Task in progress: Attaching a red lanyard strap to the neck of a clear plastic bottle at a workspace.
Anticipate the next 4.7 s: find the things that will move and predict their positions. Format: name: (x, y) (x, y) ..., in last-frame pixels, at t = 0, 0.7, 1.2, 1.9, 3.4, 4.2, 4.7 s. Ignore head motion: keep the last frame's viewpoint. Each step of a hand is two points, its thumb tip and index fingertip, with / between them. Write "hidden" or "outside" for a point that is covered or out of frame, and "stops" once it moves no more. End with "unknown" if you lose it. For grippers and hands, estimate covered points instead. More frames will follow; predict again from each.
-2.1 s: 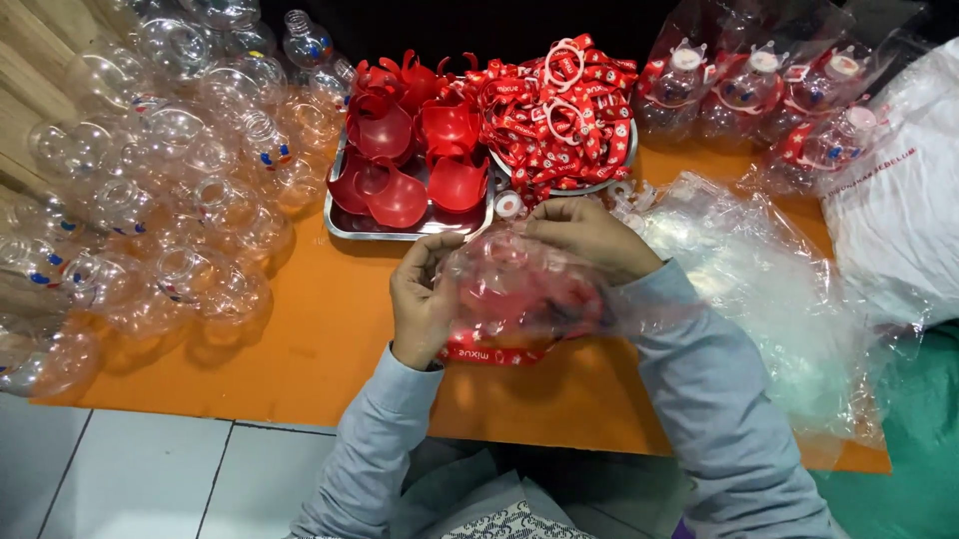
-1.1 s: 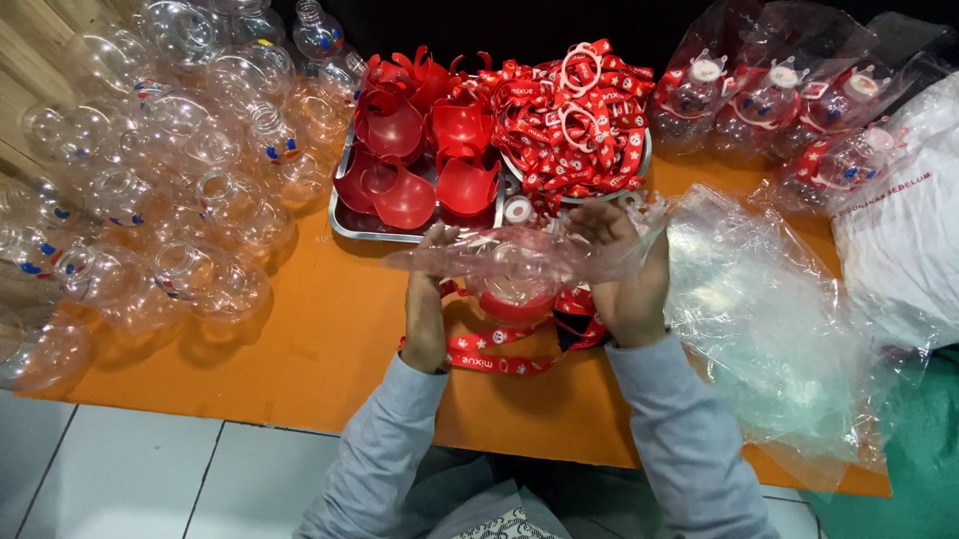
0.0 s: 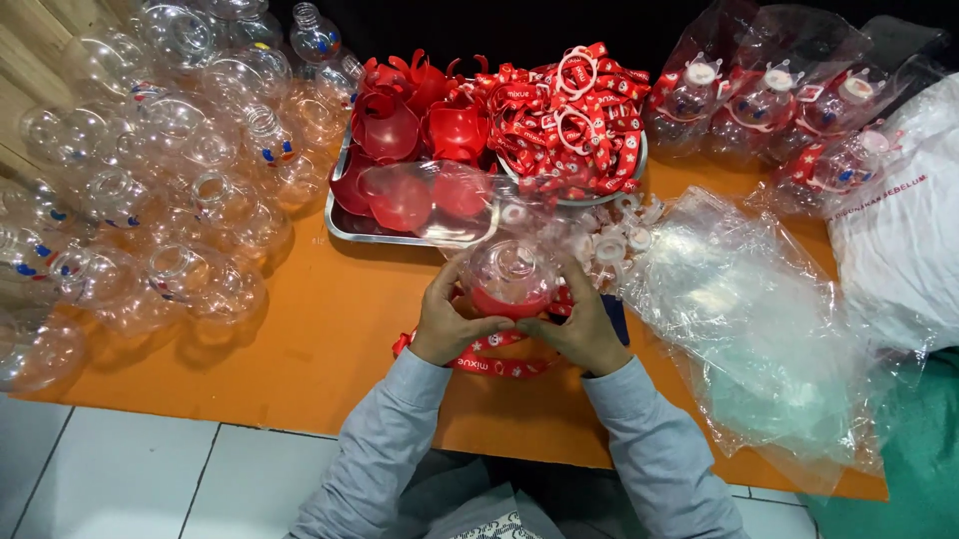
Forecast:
clear plastic bag: (494, 225) (488, 208) (491, 205) (503, 213) (535, 230) (533, 231) (502, 240)
left hand: (515, 322)/(487, 254) (523, 331)/(495, 249) (525, 329)/(488, 244) (519, 328)/(480, 248) (446, 291)/(456, 270) (452, 276)/(466, 292) (452, 283)/(462, 294)
right hand: (511, 324)/(533, 253) (526, 296)/(535, 234) (545, 287)/(527, 244) (544, 260)/(530, 273) (564, 288)/(550, 308) (538, 275)/(534, 285) (532, 272)/(524, 277)

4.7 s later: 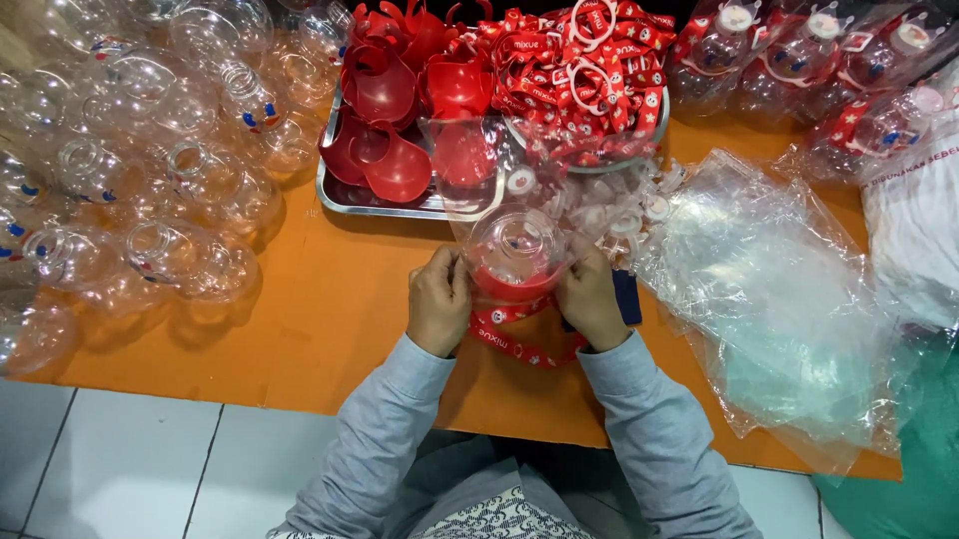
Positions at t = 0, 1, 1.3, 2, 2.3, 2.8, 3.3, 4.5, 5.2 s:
clear plastic bottle with red collar and white cap: (515, 259) (515, 259) (515, 259) (515, 259) (515, 259) (516, 250) (518, 258) (529, 307) (591, 343)
red printed lanyard strap: (512, 347) (512, 347) (512, 347) (512, 347) (512, 347) (512, 347) (512, 347) (499, 238) (547, 163)
clear plastic bag: (512, 210) (506, 239) (512, 240) (511, 240) (512, 240) (511, 241) (514, 248) (527, 316) (560, 341)
left hand: (458, 256)/(469, 268) (462, 273)/(460, 281) (455, 266)/(453, 274) (463, 275)/(466, 276) (464, 274)/(469, 276) (466, 278)/(468, 278) (454, 274)/(455, 248) (525, 352)/(472, 228) (504, 239)/(453, 155)
right hand: (545, 246)/(536, 251) (541, 257)/(548, 256) (541, 246)/(537, 245) (542, 262)/(540, 258) (543, 260)/(546, 256) (534, 262)/(539, 265) (545, 267)/(541, 261) (546, 336)/(534, 285) (606, 203)/(593, 130)

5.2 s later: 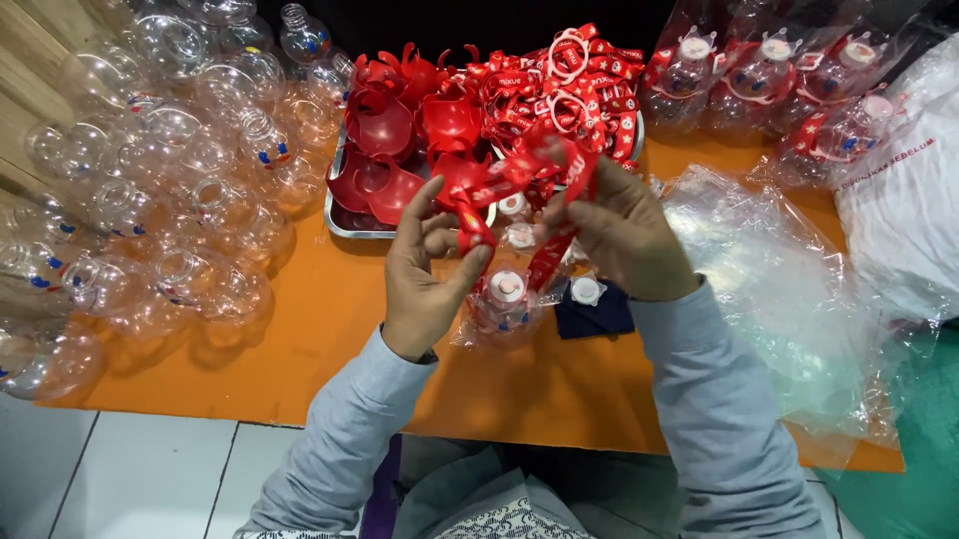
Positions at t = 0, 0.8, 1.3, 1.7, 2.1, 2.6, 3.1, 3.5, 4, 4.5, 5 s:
red printed lanyard strap: (517, 180) (584, 211) (562, 220) (543, 151) (503, 134) (498, 158) (527, 121) (576, 119) (564, 118) (586, 133) (587, 82)
left hand: (487, 249)/(439, 179) (465, 262)/(458, 259) (458, 183)/(456, 160) (449, 140)/(451, 79) (470, 78)/outside (475, 108)/(534, 49) (479, 82)/(538, 25) (536, 155)/(548, 115) (539, 151)/(589, 78) (517, 148)/(561, 101) (510, 66)/outside
right hand: (570, 211)/(554, 150) (724, 155)/(725, 130) (688, 155)/(634, 149) (639, 182)/(618, 179) (529, 244)/(529, 195) (584, 190)/(563, 150) (564, 170)/(575, 158) (604, 130)/(629, 68) (619, 133)/(615, 117) (674, 142)/(667, 104) (646, 128)/(650, 117)

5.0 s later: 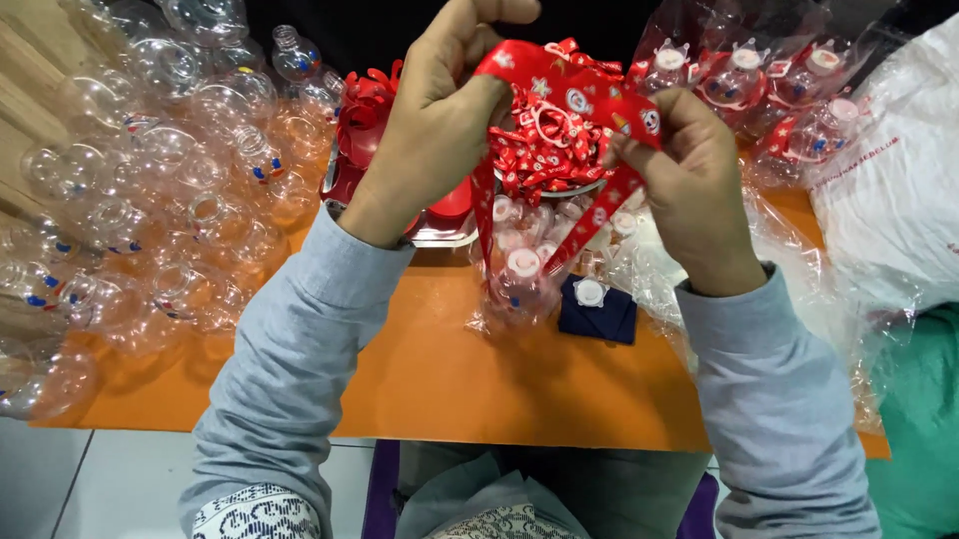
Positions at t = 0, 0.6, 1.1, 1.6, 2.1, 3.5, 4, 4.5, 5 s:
red printed lanyard strap: (566, 97) (571, 130) (604, 140) (625, 152) (614, 138) (504, 216) (506, 193) (496, 207) (550, 241)
left hand: (494, 84)/(534, 20) (564, 76)/(570, 68) (579, 249)/(558, 208) (568, 269)/(577, 239) (543, 267)/(596, 236) (561, 243)/(571, 166) (506, 203)/(510, 126) (436, 169)/(433, 159) (558, 287)/(558, 159)
right hand: (624, 138)/(627, 127) (539, 165)/(531, 160) (532, 142)/(576, 94) (659, 97)/(594, 94) (635, 107)/(596, 78) (544, 239)/(553, 220) (544, 223)/(537, 214) (545, 232)/(542, 205) (547, 226)/(542, 216)

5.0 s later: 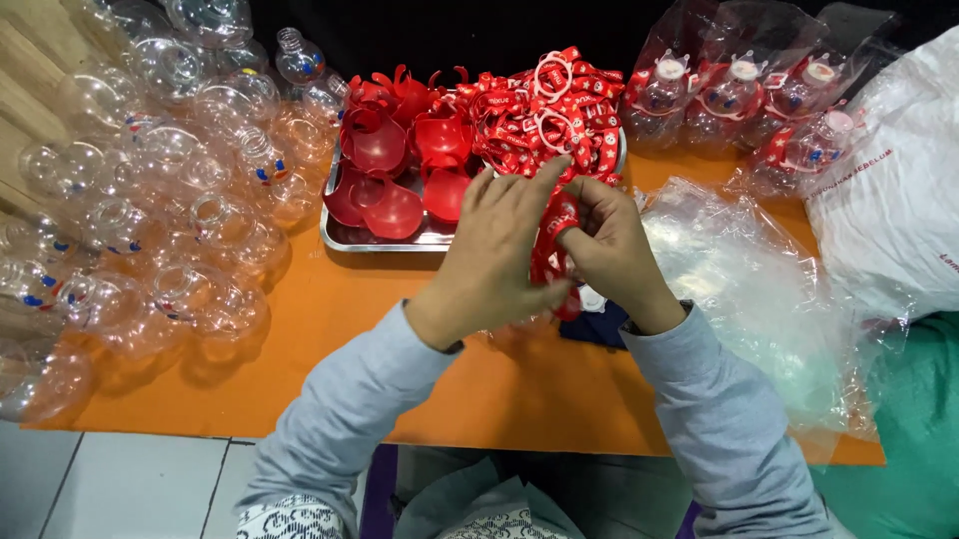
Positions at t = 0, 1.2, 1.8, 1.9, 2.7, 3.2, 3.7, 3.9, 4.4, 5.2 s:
red printed lanyard strap: (554, 240) (560, 218) (570, 239) (568, 239) (541, 241) (534, 237) (532, 238) (536, 238) (532, 244) (540, 246)
clear plastic bag: (511, 331) (511, 331) (511, 331) (511, 331) (511, 331) (511, 331) (511, 331) (516, 308) stops
left hand: (562, 285)/(564, 159) (561, 233)/(562, 190) (536, 237)/(574, 189) (545, 259)/(574, 198) (524, 251)/(548, 198) (520, 251)/(530, 227) (505, 259)/(537, 205) (506, 254)/(537, 215) (506, 250)/(518, 234) (509, 255)/(522, 236)
right hand: (551, 226)/(546, 216) (585, 236)/(576, 194) (587, 239)/(567, 202) (583, 236)/(562, 217) (564, 242)/(551, 212) (547, 254)/(541, 231) (547, 257)/(541, 244) (552, 252)/(547, 244) (549, 248)/(550, 240) (540, 245)/(536, 239)

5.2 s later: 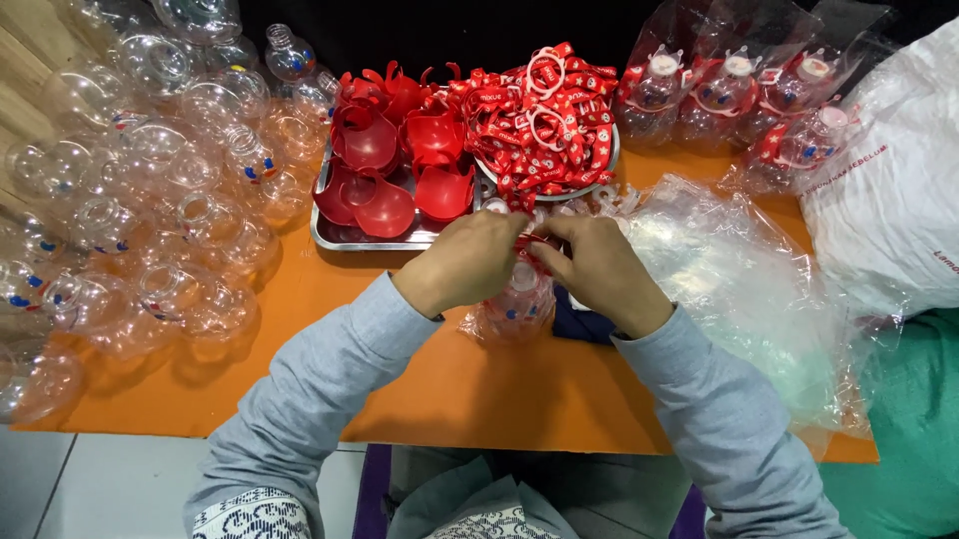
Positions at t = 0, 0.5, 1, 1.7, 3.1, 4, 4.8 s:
clear plastic bag: (509, 308) (524, 293) (533, 294) (502, 283) (514, 267) (518, 269) (516, 276)
left hand: (503, 254)/(516, 236) (531, 260)/(526, 267) (540, 248)/(533, 250) (480, 239)/(469, 240) (501, 214)/(492, 194) (464, 271)/(477, 255) (576, 477)/(587, 451)
right hand: (534, 245)/(530, 238) (551, 249)/(544, 254) (568, 244)/(563, 246) (504, 295)/(488, 262) (552, 297)/(556, 287) (580, 285)/(585, 281) (564, 285)/(584, 250)

